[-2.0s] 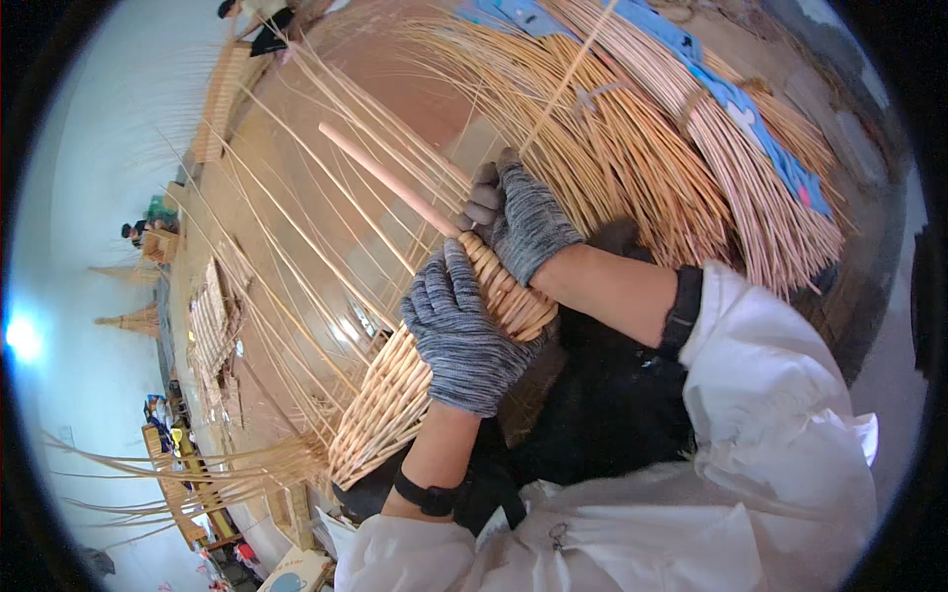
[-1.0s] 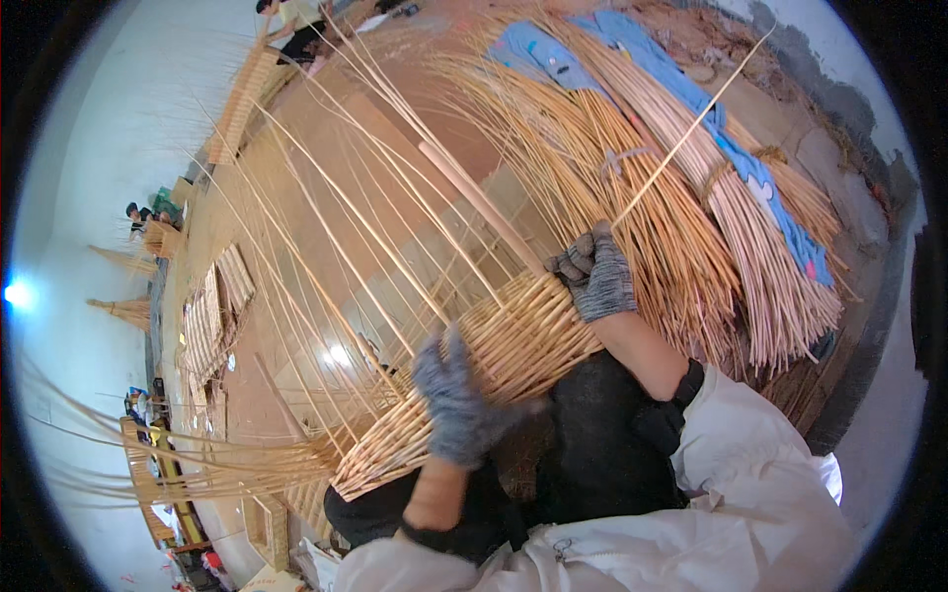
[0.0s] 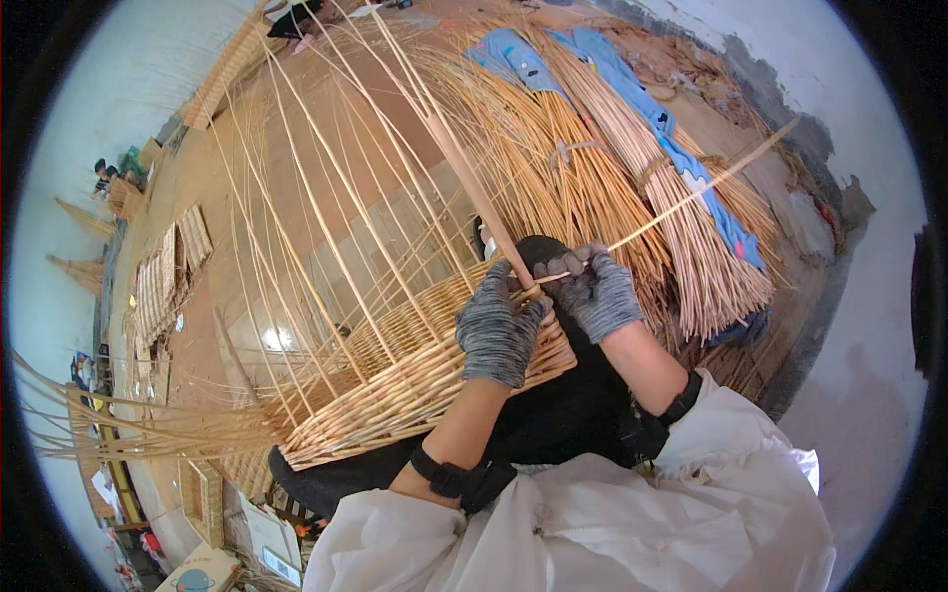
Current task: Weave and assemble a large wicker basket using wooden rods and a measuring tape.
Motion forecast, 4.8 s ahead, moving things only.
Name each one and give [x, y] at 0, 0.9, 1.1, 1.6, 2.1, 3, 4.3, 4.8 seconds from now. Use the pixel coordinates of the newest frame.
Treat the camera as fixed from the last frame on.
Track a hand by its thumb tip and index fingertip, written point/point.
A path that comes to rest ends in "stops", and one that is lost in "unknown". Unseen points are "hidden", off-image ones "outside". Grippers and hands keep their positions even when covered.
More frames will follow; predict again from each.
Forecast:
large unfinished wicker basket: [422, 377] [433, 358] [440, 350] [465, 339] [409, 360] [340, 382] [337, 368] [335, 375]
thin willow weaving rod: [674, 207] [341, 315] [338, 324] [485, 75] hidden hidden hidden hidden
thin willow weaving rod: hidden hidden hidden hidden hidden [183, 361] [331, 345] [250, 279]
left hand: [546, 303]/[509, 263] [446, 301]/[445, 304] [411, 305]/[409, 308] [424, 149]/[468, 156] [392, 434]/[382, 379] [315, 371]/[297, 373] [283, 388]/[297, 387] [292, 383]/[297, 391]
right hand: [603, 233]/[594, 253] [501, 255]/[514, 254] [515, 293]/[516, 265] [504, 283]/[505, 261] [546, 278]/[548, 265] [230, 386]/[230, 378] [325, 310]/[324, 316] [252, 310]/[254, 292]

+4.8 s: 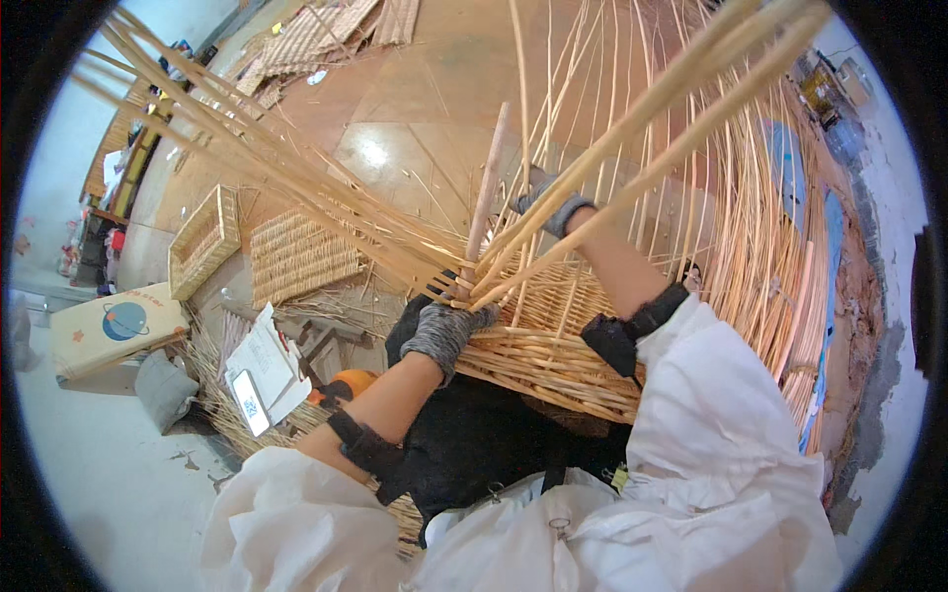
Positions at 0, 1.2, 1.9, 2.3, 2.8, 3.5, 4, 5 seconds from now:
large unfinished wicker basket: [555, 340] [609, 364] [595, 379] [608, 369] [622, 377] [658, 397] [629, 373] [621, 385]
thin willow weaving rod: [526, 148] [781, 351] [659, 381] [794, 344] [739, 296] [825, 418] [760, 255] [823, 408]
left hand: [502, 309]/[480, 307] [548, 289]/[543, 265] [548, 354]/[527, 346] [550, 342]/[562, 306] [649, 367]/[626, 361] [692, 336]/[688, 271] [712, 368]/[680, 362] [686, 433]/[688, 388]
right hand: [504, 183]/[509, 161] [641, 310]/[633, 318] [709, 329]/[700, 297] [706, 345]/[707, 345] [721, 279]/[731, 253] [793, 397]/[788, 392] [732, 250]/[737, 236] [784, 387]/[776, 395]

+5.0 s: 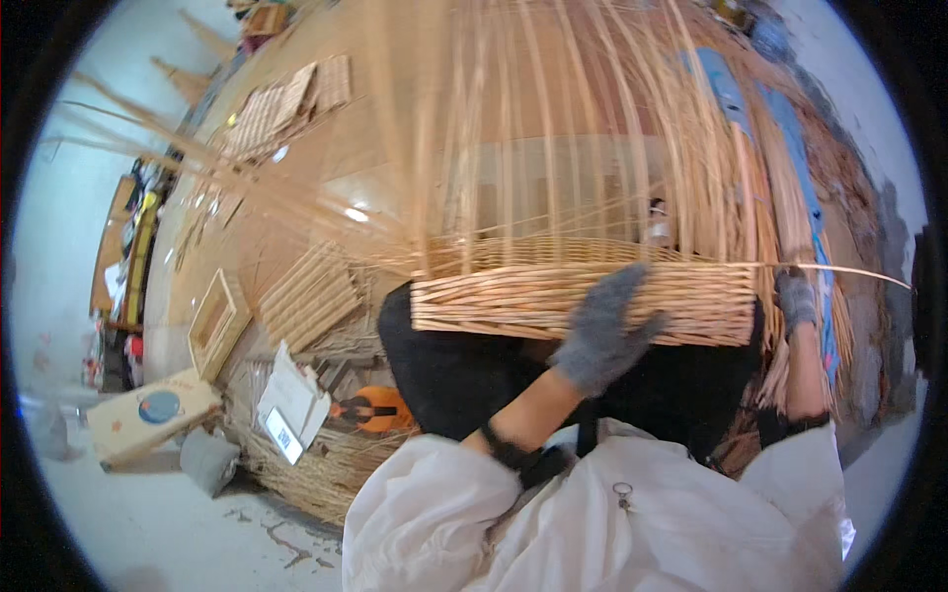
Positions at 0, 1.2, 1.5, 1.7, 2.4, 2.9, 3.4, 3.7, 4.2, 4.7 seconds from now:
large unfinished wicker basket: [570, 296] [550, 288] [534, 296] [551, 293] [566, 309] [579, 293] [577, 293] [582, 297] [593, 294] [558, 284]
thin willow weaving rod: hidden [635, 213] [479, 136] [546, 237] [610, 247] [659, 208] [651, 179] [772, 193] [714, 146] hidden
left hand: [657, 320]/[636, 276] [481, 277]/[463, 274] [492, 267]/[476, 277] [480, 282]/[461, 279] [561, 296]/[539, 292] [580, 243]/[525, 231] [641, 263]/[610, 260] [645, 256]/[604, 266] [725, 312]/[706, 254] [673, 300]/[653, 267]
right hand: [766, 259]/[763, 270] [574, 242]/[580, 239] [496, 174]/[493, 160] [569, 195]/[559, 189] [612, 223]/[616, 219] [637, 238]/[633, 215] [652, 152]/[659, 125] [745, 224]/[754, 210] [717, 185]/[717, 156] [790, 194]/[798, 180]

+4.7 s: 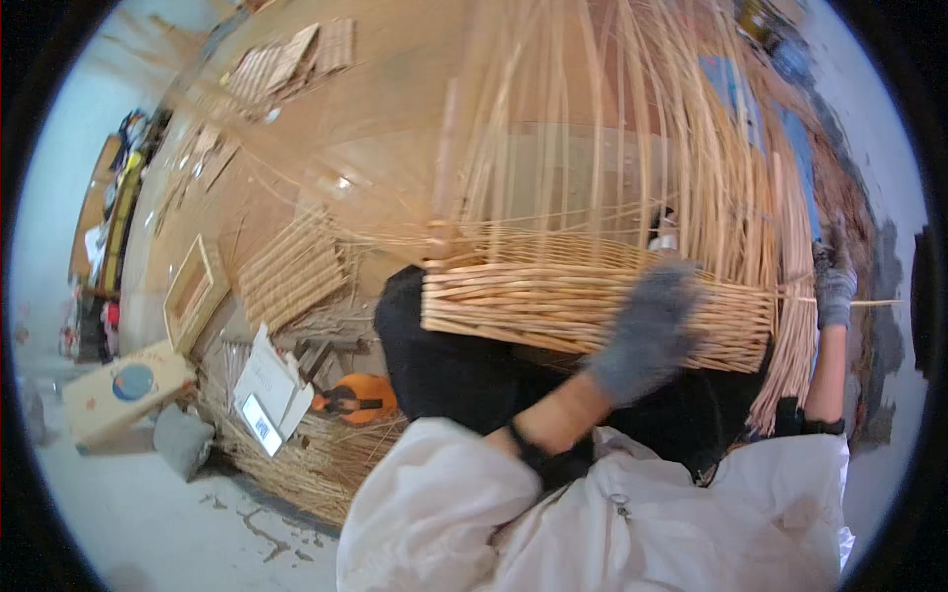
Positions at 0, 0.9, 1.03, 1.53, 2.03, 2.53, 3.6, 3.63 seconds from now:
large unfinished wicker basket: [585, 296] [575, 270] [580, 286] [572, 289] [556, 295] [600, 298] [581, 303] [586, 303]
thin willow weaving rod: hidden [318, 193] [659, 266] [620, 228] [657, 215] [732, 215] [593, 200] [621, 177]
left hand: [701, 332]/[687, 295] [439, 167]/[464, 170] [404, 175]/[449, 178] [472, 266]/[463, 256] [471, 267]/[456, 277] [512, 261]/[481, 216] [537, 266]/[510, 256] [540, 265]/[508, 249]
right hand: [818, 238]/[827, 226] [336, 273]/[362, 255] [504, 277]/[503, 274] [610, 213]/[609, 214] [582, 183]/[574, 180] [606, 232]/[606, 242] [634, 302]/[636, 266] [629, 298]/[630, 263]

